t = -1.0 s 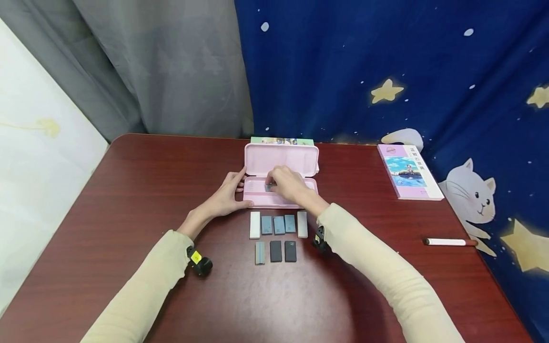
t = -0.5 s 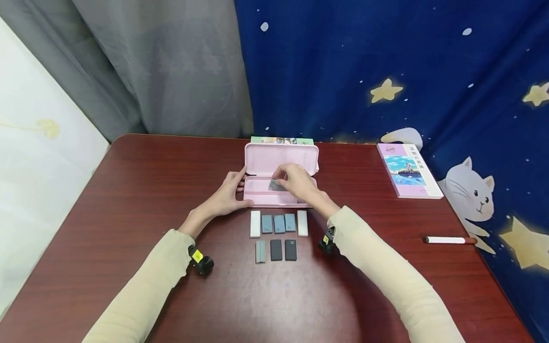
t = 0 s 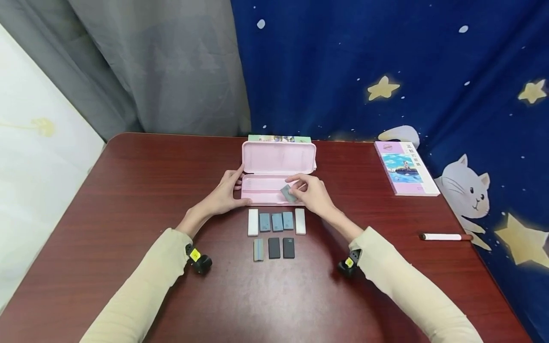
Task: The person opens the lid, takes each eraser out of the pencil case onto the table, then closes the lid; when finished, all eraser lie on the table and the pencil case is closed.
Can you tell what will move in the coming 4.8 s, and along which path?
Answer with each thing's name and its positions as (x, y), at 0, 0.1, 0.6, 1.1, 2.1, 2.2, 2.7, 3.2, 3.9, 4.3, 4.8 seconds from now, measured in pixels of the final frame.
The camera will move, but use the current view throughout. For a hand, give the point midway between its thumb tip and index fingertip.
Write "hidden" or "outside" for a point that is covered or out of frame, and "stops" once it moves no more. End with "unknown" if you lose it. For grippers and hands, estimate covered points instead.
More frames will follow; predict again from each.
gray eraser: (288, 193) (289, 198) (298, 231) (303, 248) stops
pink pencil case: (279, 174) (279, 174) (279, 174) (279, 174) (279, 174) (279, 174) (279, 174) (279, 174) (279, 185) stops
left hand: (243, 182) (242, 182) (241, 183) (241, 183) (238, 180) (237, 177) (234, 168) (239, 169) (238, 174) (238, 173) (245, 179)
right hand: (283, 187) (284, 193) (293, 226) (300, 244) (308, 221) (309, 211) (313, 173) (307, 169) (309, 176) (304, 176) (296, 181)

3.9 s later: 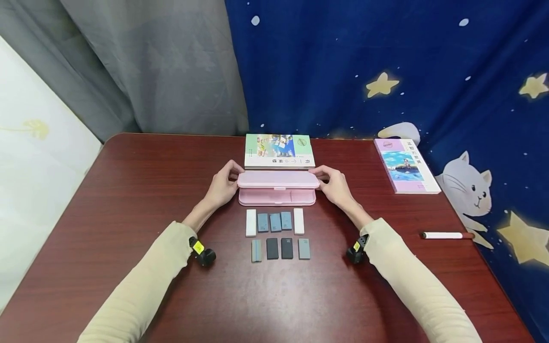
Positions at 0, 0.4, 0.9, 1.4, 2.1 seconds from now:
left hand: (236, 175) (236, 175) (243, 180) (259, 187) (261, 188)
right hand: (308, 176) (303, 177) (295, 182) (277, 190) (277, 188)

